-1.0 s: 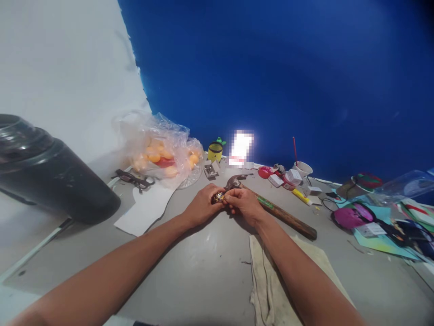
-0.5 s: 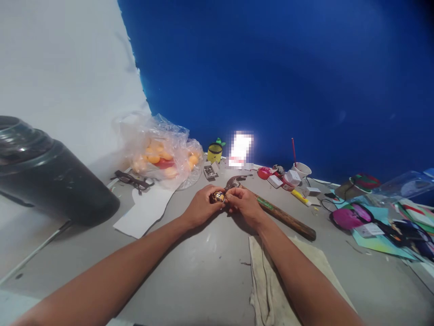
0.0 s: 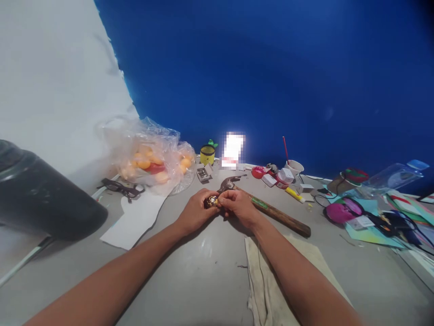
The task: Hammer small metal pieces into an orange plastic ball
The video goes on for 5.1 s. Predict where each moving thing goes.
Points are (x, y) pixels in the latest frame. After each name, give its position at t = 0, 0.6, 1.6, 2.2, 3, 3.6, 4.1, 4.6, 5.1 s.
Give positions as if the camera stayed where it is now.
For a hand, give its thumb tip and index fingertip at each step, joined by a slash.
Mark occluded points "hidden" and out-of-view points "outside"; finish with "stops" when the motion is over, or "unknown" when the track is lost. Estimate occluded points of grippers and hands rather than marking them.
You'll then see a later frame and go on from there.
small ball studded with metal pieces: (212, 202) (212, 202) (211, 201) (210, 201) (213, 202) (207, 194) (203, 193) (206, 194) (200, 191)
claw hammer with wooden handle: (266, 209) (266, 209) (266, 209) (266, 209) (266, 209) (264, 208) (258, 196) (262, 192) (266, 206)
left hand: (218, 208)/(221, 199) (219, 208)/(221, 200) (218, 208)/(220, 201) (218, 208)/(222, 199) (221, 211)/(224, 196) (217, 202)/(218, 189) (213, 201)/(213, 190) (215, 202)/(214, 192) (208, 198)/(206, 194)
right hand: (215, 200)/(220, 204) (215, 201)/(219, 203) (216, 203)/(219, 205) (217, 202)/(219, 204) (216, 196)/(221, 201) (234, 194)/(239, 191) (232, 185)/(233, 178) (234, 185)/(233, 178) (237, 189)/(238, 183)

